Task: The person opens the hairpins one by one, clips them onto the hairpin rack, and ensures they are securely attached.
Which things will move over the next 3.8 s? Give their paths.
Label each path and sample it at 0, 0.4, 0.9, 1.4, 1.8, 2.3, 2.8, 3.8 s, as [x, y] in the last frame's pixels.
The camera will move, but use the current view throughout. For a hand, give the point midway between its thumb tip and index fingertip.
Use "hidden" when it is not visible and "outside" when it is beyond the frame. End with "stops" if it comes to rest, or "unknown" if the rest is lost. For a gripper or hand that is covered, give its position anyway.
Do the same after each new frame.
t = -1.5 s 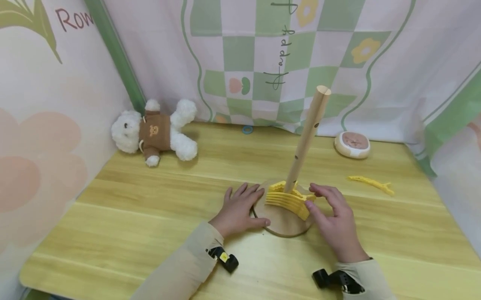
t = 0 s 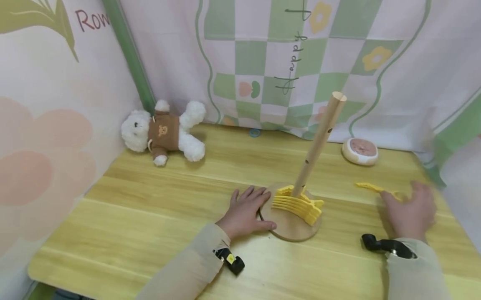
yellow hair clip: [378, 189] [374, 189] [375, 187] [373, 192] [350, 206] [338, 205] [339, 204] [331, 205]
right hand: [407, 186] [394, 188] [393, 191] [396, 202] [376, 210] [358, 208] [354, 205] [343, 204]

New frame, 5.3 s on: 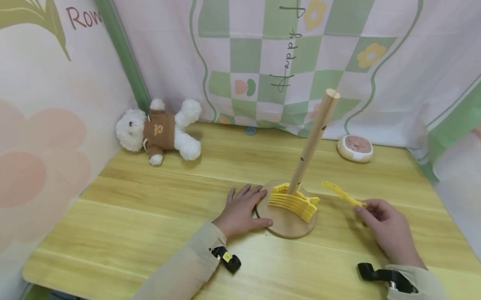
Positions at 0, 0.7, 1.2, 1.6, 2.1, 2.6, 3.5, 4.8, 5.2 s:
yellow hair clip: [343, 194] [333, 188] [317, 193] [311, 191] [311, 190] [309, 189] [307, 188] [303, 189] [301, 189]
right hand: [368, 206] [356, 208] [337, 210] [333, 210] [335, 206] [334, 201] [334, 200] [327, 201] [324, 201]

